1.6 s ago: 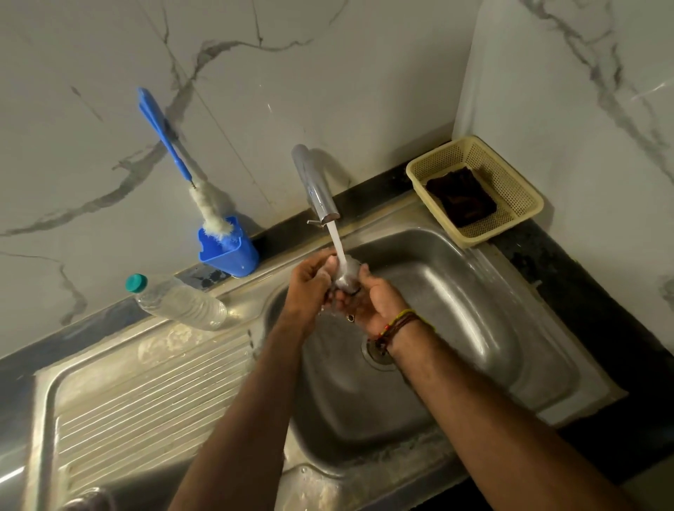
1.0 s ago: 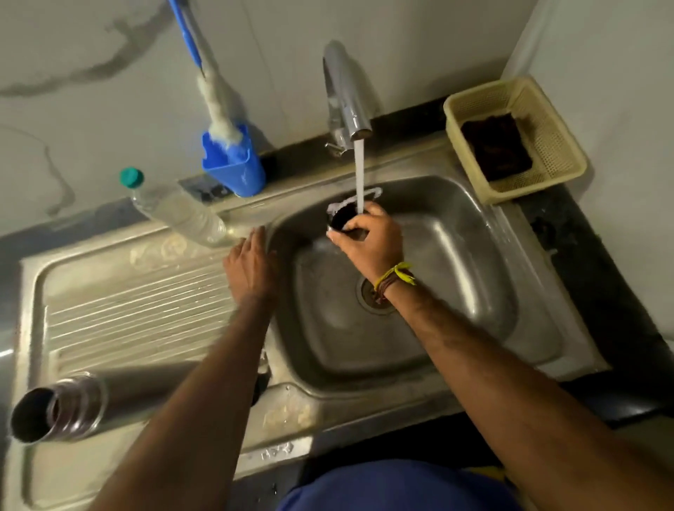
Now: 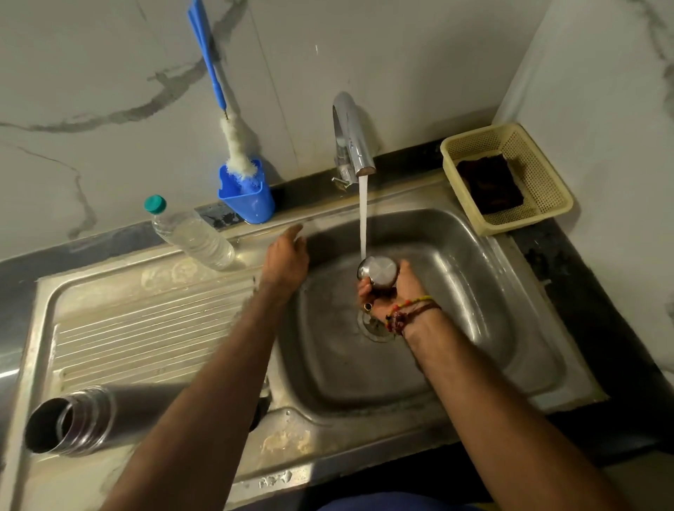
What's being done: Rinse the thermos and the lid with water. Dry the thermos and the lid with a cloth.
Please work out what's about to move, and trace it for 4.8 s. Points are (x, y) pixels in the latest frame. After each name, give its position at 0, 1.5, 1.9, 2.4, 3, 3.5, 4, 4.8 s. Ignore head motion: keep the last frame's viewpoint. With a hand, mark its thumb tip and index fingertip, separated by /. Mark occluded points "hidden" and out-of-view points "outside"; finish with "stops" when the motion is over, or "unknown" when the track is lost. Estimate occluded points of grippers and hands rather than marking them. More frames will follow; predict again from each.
stainless steel thermos: (124, 415) (124, 415) (124, 415) (124, 415) (127, 402) (230, 331) (340, 322) (422, 288)
steel cup lid with black interior: (378, 274) (383, 290) (293, 307) (224, 328) stops
left hand: (301, 239)/(300, 223) (296, 301)/(286, 254) (240, 353)/(222, 334) (171, 435)/(132, 458) (176, 395)/(119, 392) (268, 337)/(233, 310) (354, 315)/(374, 345) (449, 280)/(402, 253)
right hand: (388, 258)/(362, 271) (391, 268)/(376, 284) (272, 334)/(292, 306) (213, 363)/(223, 316) (298, 322)/(323, 294) (344, 274)/(361, 262) (417, 265)/(428, 260) (488, 192)/(495, 184)

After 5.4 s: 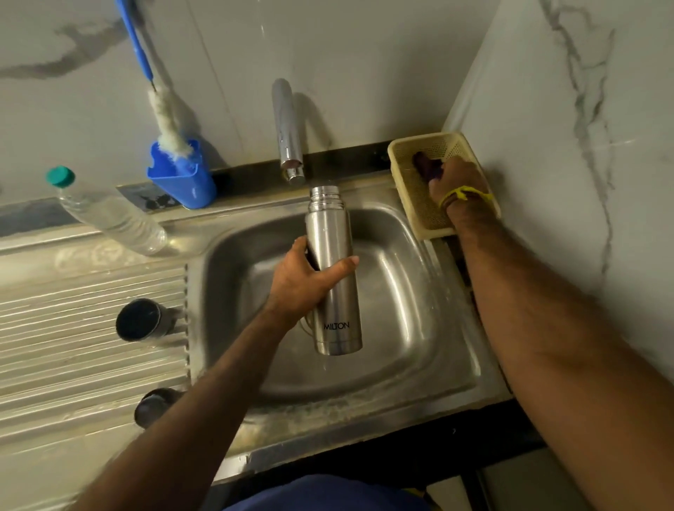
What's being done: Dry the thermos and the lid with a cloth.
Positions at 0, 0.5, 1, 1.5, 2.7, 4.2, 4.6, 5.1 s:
stainless steel thermos: (333, 273) (292, 329) (244, 378) (179, 412) (165, 371) (165, 282) (165, 304) (154, 313)
dark purple cloth: (428, 168) (375, 279) (283, 290) (219, 299) (203, 349) (200, 375) (177, 376) (177, 382)
left hand: (353, 260)/(324, 240) (319, 313)/(299, 290) (235, 338)/(266, 326) (158, 361)/(212, 333) (116, 318)/(193, 297) (127, 231)/(179, 244) (131, 260)/(189, 265) (112, 262)/(173, 266)
right hand: (434, 177)/(444, 175) (386, 267)/(376, 259) (279, 300)/(288, 264) (209, 322)/(209, 293) (224, 380)/(206, 331) (234, 400)/(193, 364) (207, 402)/(164, 368) (207, 411)/(169, 378)

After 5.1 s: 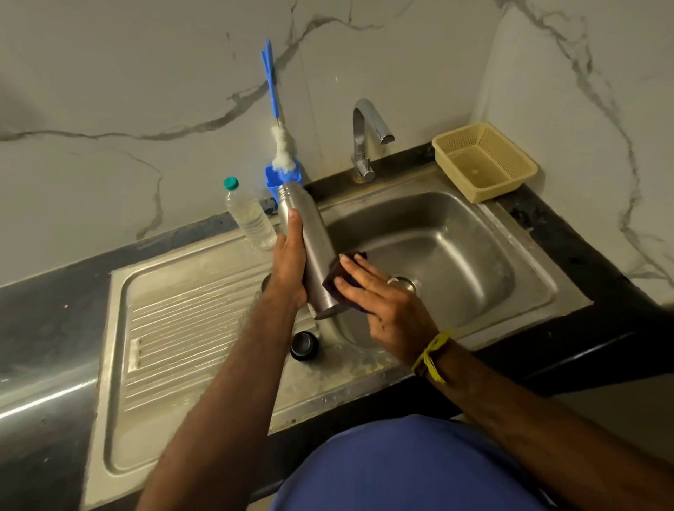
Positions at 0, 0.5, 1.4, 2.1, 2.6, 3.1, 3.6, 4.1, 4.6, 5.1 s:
stainless steel thermos: (312, 251) (322, 262) (330, 292) (327, 278) (319, 261) (299, 240) (311, 254) (321, 271) (331, 282) (333, 287)
dark purple cloth: (345, 279) (349, 266) (325, 227) (343, 258) (343, 274) (343, 281) (337, 276) (333, 265) (329, 217) (336, 239)
left hand: (295, 208)/(312, 226) (307, 224)/(321, 241) (309, 251)/(327, 252) (303, 239)/(333, 246) (314, 227)/(316, 238) (290, 205)/(301, 221) (303, 222)/(314, 237) (303, 242)/(321, 246) (314, 244)/(332, 245) (316, 249)/(338, 251)
right hand: (371, 291)/(340, 276) (365, 283)/(346, 248) (342, 245)/(326, 212) (362, 275)/(340, 240) (361, 292)/(335, 269) (365, 301)/(338, 288) (363, 293)/(335, 264) (353, 285)/(327, 263) (343, 242)/(322, 211) (352, 267)/(332, 236)

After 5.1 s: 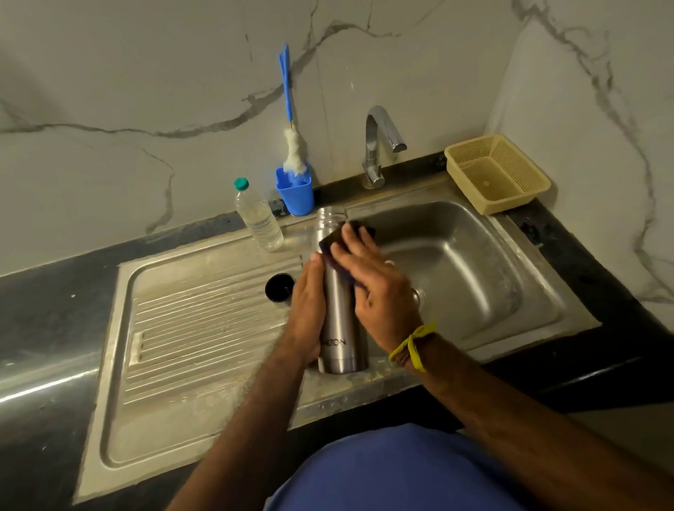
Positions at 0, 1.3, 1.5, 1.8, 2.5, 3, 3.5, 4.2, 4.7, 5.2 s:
stainless steel thermos: (337, 293) (318, 248) (318, 255) (327, 274) (340, 305) (347, 324) (344, 316) (323, 262) (314, 258) (313, 263)
dark purple cloth: (342, 245) (345, 291) (348, 287) (343, 277) (356, 281) (354, 276) (360, 269) (352, 294) (362, 302) (348, 295)
left hand: (322, 255)/(343, 257) (318, 216)/(317, 229) (316, 223)/(321, 236) (323, 243)/(323, 252) (328, 279)/(342, 282) (331, 298)/(350, 300) (323, 288)/(351, 295) (299, 233)/(328, 248) (309, 223)/(320, 243) (307, 229)/(319, 248)
right hand: (356, 275)/(338, 242) (371, 311)/(341, 291) (367, 305)/(342, 277) (363, 302)/(342, 270) (371, 301)/(357, 271) (367, 300)/(355, 272) (375, 290)/(364, 259) (377, 313)/(349, 292) (386, 317)/(357, 302) (371, 311)/(346, 284)

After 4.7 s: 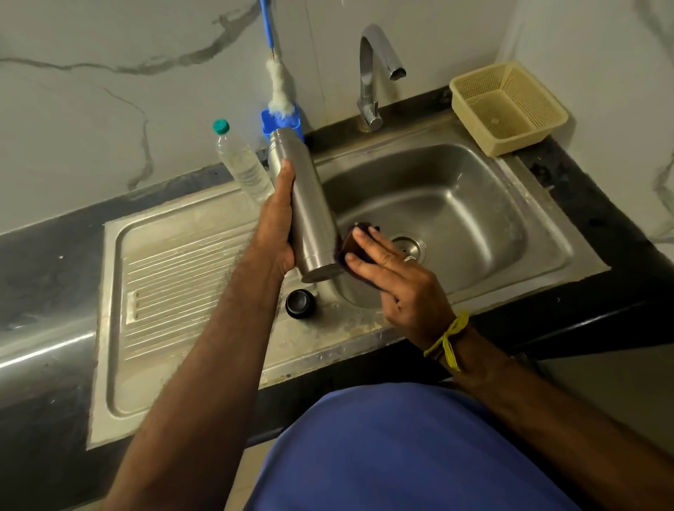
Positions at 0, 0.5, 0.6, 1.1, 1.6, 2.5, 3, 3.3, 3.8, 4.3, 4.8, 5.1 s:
stainless steel thermos: (305, 206) (303, 211) (308, 212) (321, 232) (327, 251) (332, 247) (304, 219) (291, 207) (311, 226) (329, 244) (335, 255) (330, 252)
dark purple cloth: (357, 250) (341, 243) (335, 236) (347, 221) (346, 210) (341, 199) (330, 230) (328, 249) (332, 232) (348, 210) (339, 184) (340, 189)
left hand: (296, 165)/(312, 190) (294, 171)/(311, 196) (295, 174)/(315, 200) (300, 201)/(318, 212) (312, 219)/(331, 219) (310, 211)/(341, 220) (283, 184)/(308, 197) (266, 170)/(292, 192) (278, 188)/(325, 213) (313, 212)/(334, 219) (328, 229)/(342, 225) (315, 223)/(339, 226)
right hand: (383, 265)/(352, 250) (367, 260)/(339, 232) (362, 258)/(334, 230) (365, 247)/(340, 211) (365, 235)/(344, 198) (361, 225)/(348, 185) (359, 251)/(329, 218) (359, 266)/(324, 253) (358, 255)/(330, 221) (368, 237)/(349, 198) (356, 213)/(339, 175) (357, 217)/(338, 181)

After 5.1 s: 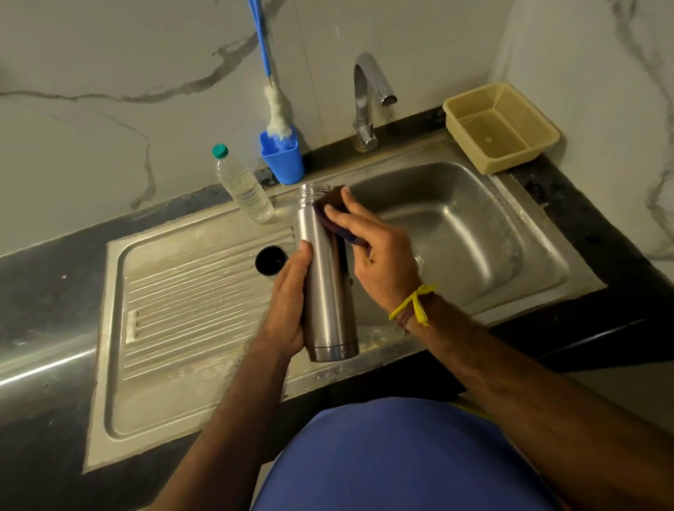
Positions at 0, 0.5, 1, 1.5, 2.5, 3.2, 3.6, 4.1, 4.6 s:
stainless steel thermos: (325, 274) (305, 253) (293, 227) (303, 236) (314, 260) (319, 268) (315, 253) (310, 230) (357, 213)
dark purple cloth: (334, 213) (329, 267) (322, 274) (325, 261) (328, 217) (327, 216) (329, 239) (339, 267) (387, 216)
left hand: (310, 247)/(334, 247) (289, 220)/(316, 235) (276, 200)/(295, 214) (276, 207)/(307, 224) (307, 241)/(308, 237) (295, 241)/(326, 247) (288, 230)/(330, 234) (320, 204)/(316, 218) (343, 191)/(375, 214)
right hand: (351, 239)/(332, 205) (353, 290)/(324, 266) (352, 303)/(312, 295) (351, 283)/(322, 253) (348, 245)/(331, 206) (352, 242)/(330, 206) (356, 265)/(328, 229) (373, 288)/(340, 260) (406, 248)/(380, 218)

